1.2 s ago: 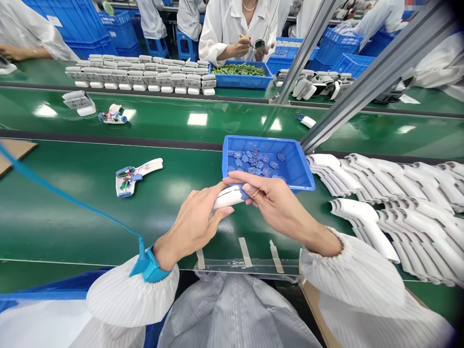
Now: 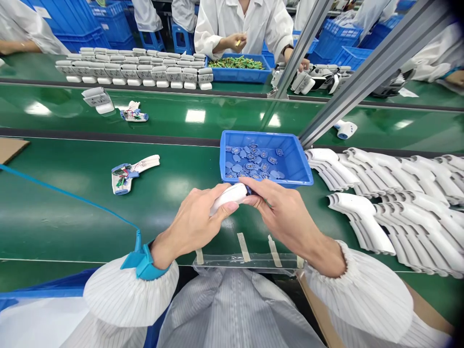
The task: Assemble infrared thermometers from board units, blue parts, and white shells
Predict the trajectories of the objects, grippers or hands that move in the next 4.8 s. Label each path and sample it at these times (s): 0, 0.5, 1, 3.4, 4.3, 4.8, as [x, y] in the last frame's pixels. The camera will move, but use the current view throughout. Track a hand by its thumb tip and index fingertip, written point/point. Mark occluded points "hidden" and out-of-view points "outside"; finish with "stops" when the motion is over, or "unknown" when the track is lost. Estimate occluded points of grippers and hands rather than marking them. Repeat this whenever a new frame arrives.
white infrared thermometer: [228, 198] [230, 198] [237, 214] hidden [275, 125] [275, 125]
thermometer board unit in half shell: [133, 113] [133, 113] [133, 113] hidden [262, 220] [253, 202]
left hand: [236, 202]/[240, 193] [237, 203]/[241, 191] [234, 204]/[230, 210] unknown
right hand: [246, 194]/[237, 182] [249, 197]/[237, 181] [252, 213]/[247, 206] [300, 213]/[294, 206] [257, 218]/[249, 223] [300, 209]/[303, 210]

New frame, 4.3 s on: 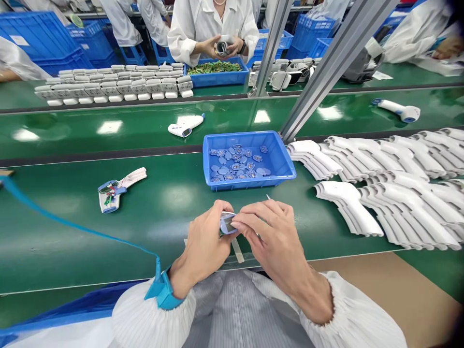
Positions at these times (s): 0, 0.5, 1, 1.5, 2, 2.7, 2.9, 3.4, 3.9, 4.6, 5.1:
thermometer board unit in half shell: [228, 223] [226, 207] [232, 218] [230, 211] [226, 214] [246, 234] [244, 235] [243, 233] [235, 215] [228, 223] [223, 227]
white cover shell: [347, 195] [347, 195] [347, 195] [347, 195] [347, 195] [347, 195] [345, 196] [352, 189] [237, 219] [230, 222] [224, 223]
left hand: [231, 226]/[231, 217] [228, 212]/[219, 202] [233, 226]/[224, 200] [226, 218]/[221, 203] [224, 218]/[219, 206] [244, 228]/[241, 227] [239, 229]/[240, 228] [241, 228]/[239, 228] [242, 222]/[240, 214] [236, 238]/[240, 226] [225, 235]/[215, 235]
right hand: [238, 219]/[232, 224] [286, 203]/[290, 203] [237, 216]/[234, 240] [236, 222]/[224, 222] [234, 232]/[226, 218] [285, 223]/[279, 212] [341, 208]/[349, 203] [346, 204]/[352, 198] [252, 230]/[249, 214] [230, 196]/[240, 224] [227, 184]/[230, 203]

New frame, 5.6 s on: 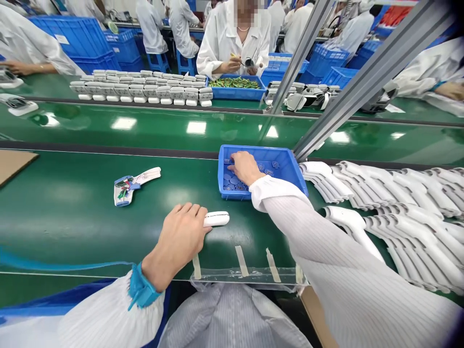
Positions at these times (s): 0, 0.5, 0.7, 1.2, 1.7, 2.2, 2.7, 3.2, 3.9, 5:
thermometer board unit in half shell: [214, 219] [207, 206] [222, 206] [226, 210] [236, 222] [226, 234] [222, 234] [227, 138] stops
thermometer board unit in half shell: [133, 186] [133, 186] [133, 186] [133, 186] [133, 186] [133, 186] [133, 186] [133, 186] [219, 225] [241, 231]
white cover shell: [214, 217] [207, 205] [223, 206] [227, 210] [236, 222] [226, 234] [222, 234] [227, 138] stops
small blue cap: hidden [239, 186] [236, 201] hidden hidden hidden hidden hidden hidden hidden
left hand: [206, 224]/[204, 220] [219, 209]/[216, 205] [232, 212]/[231, 201] [234, 212]/[234, 203] [225, 205]/[221, 217] [207, 210]/[210, 222] [206, 202]/[198, 218] [127, 150]/[110, 158] [234, 229]/[228, 226] [250, 237]/[241, 223]
right hand: [226, 165]/[229, 160] [238, 183]/[234, 178] [238, 201]/[222, 190] [240, 208]/[223, 198] [251, 221]/[242, 215] [239, 223]/[235, 244] [229, 242]/[227, 235] [257, 246]/[254, 232] [227, 219]/[225, 225] unknown

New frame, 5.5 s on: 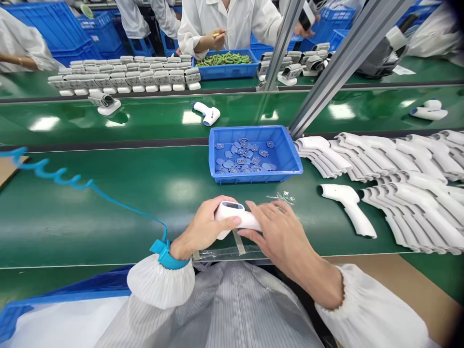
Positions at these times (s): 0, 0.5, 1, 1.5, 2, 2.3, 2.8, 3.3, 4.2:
thermometer board unit in half shell: [232, 215] hidden hidden hidden [236, 225] [233, 221] [223, 214] [228, 213] [231, 223]
white cover shell: [235, 217] hidden hidden hidden [236, 223] [232, 218] [220, 212] [225, 213] [231, 224]
left hand: [244, 219]/[239, 207] [238, 234]/[242, 234] [244, 236]/[249, 234] [243, 243]/[248, 244] [250, 232]/[243, 226] [237, 227]/[227, 229] [209, 219]/[209, 215] [230, 183]/[234, 189] [219, 199]/[211, 221]
right hand: [245, 226]/[246, 211] [217, 195]/[230, 217] [231, 195]/[244, 225] [228, 206]/[240, 232] [237, 191]/[242, 211] [239, 181]/[242, 200] [242, 158]/[237, 158] [236, 174]/[229, 170] [236, 230]/[234, 219]

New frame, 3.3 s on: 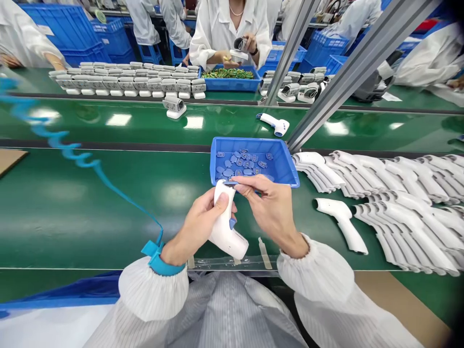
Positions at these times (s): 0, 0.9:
thermometer board unit in half shell: [227, 222] [229, 233]
white cover shell: [225, 222] [229, 233]
left hand: [231, 193]/[234, 199] [218, 208]/[209, 229]
right hand: [238, 185]/[231, 180] [234, 239]/[232, 228]

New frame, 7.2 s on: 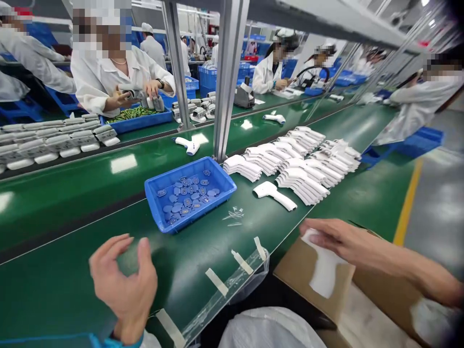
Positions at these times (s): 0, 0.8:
white cover shell: [324, 263] [272, 187]
left hand: [149, 239]/[134, 237] [237, 224]/[241, 213]
right hand: [305, 228]/[303, 235] [280, 193]/[285, 190]

